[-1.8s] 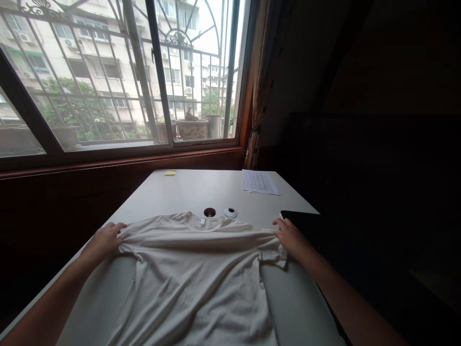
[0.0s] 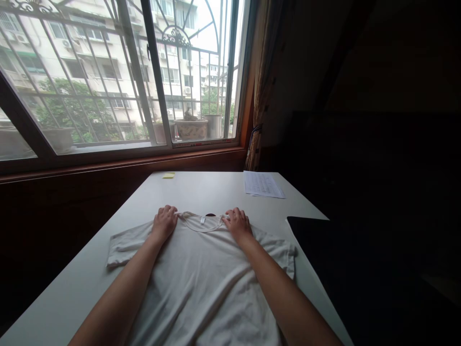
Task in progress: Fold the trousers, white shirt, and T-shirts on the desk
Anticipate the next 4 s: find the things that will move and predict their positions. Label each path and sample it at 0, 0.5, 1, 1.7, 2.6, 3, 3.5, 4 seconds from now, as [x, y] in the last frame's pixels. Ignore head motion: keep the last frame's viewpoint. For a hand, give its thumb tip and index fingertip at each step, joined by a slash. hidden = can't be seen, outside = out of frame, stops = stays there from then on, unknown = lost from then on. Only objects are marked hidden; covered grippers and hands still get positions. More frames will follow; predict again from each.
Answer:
white T-shirt: [204, 287] [201, 289] [202, 291] [203, 291] [210, 282] [207, 280] [202, 281] [207, 266]
left hand: [177, 215]/[177, 213] [172, 218]/[173, 210] [177, 229]/[179, 218] [176, 228]/[177, 216] [178, 223]/[178, 212] [161, 220]/[165, 213] [145, 259]/[152, 244] [160, 235]/[165, 222]
right hand: [224, 220]/[226, 216] [223, 226]/[220, 223] [223, 231]/[217, 220] [256, 231]/[258, 229] [260, 213]/[257, 215] [260, 213]/[255, 213] [235, 261]/[232, 245] [237, 236]/[235, 223]

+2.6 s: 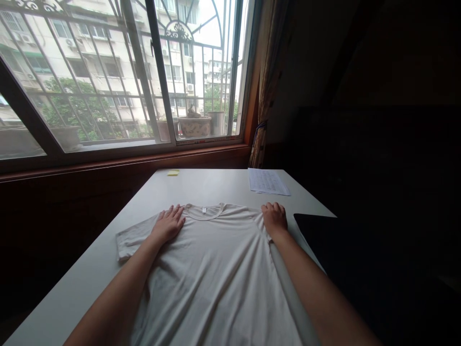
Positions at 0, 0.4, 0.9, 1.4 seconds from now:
white T-shirt: [216, 277] [212, 275] [208, 277] [213, 262]
left hand: [184, 219]/[184, 208] [167, 216]/[171, 210] [153, 254]/[159, 240] [166, 231]/[171, 218]
right hand: [266, 210]/[263, 212] [266, 210]/[260, 210] [241, 257]/[238, 241] [243, 232]/[240, 219]

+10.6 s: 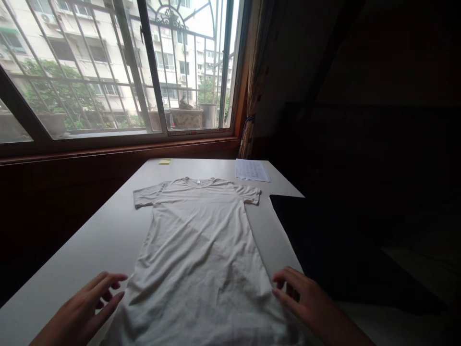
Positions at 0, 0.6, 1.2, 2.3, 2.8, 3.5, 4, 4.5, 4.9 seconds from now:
white T-shirt: [201, 245] [200, 245] [202, 246] [196, 252] [195, 259] [198, 258] [199, 254] [201, 252] [203, 252]
left hand: [128, 291]/[130, 279] [121, 299]/[125, 274] [185, 245]/[186, 228] [170, 318]/[180, 280] unknown
right hand: [277, 293]/[272, 291] [277, 315]/[266, 292] [225, 271]/[221, 247] [239, 310]/[227, 285] [248, 285]/[238, 259] [219, 200]/[218, 197] [214, 202]/[216, 193] [222, 201]/[226, 192] [237, 197]/[241, 192]

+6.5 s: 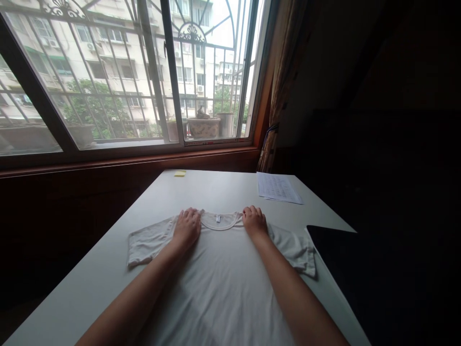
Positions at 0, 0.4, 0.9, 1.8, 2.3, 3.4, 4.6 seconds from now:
left hand: [199, 222]/[201, 215] [164, 234]/[166, 221] [137, 234]/[133, 234] [140, 231]/[129, 215] [160, 258]/[164, 232] [159, 264]/[164, 263] [155, 270]/[166, 268]
right hand: [245, 214]/[244, 214] [245, 216]/[245, 215] [182, 248]/[183, 231] [177, 246]/[172, 242] [181, 239]/[187, 227] [193, 227]/[192, 222] [179, 219]/[178, 208]

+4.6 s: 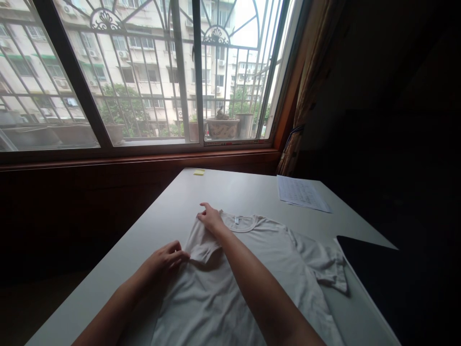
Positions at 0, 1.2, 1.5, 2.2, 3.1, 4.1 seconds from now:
white T-shirt: [236, 290] [240, 294] [240, 294] [241, 295] [231, 308] [234, 319]
left hand: [179, 259]/[188, 259] [180, 253]/[189, 249] [198, 243]/[204, 231] [204, 223]/[205, 213] [208, 233]/[207, 219] [208, 242]/[206, 225]
right hand: [200, 215]/[199, 205] [203, 269]/[202, 268] [198, 286]/[195, 265] [199, 314]/[196, 275] [240, 247]/[242, 231] [255, 251]/[257, 235]

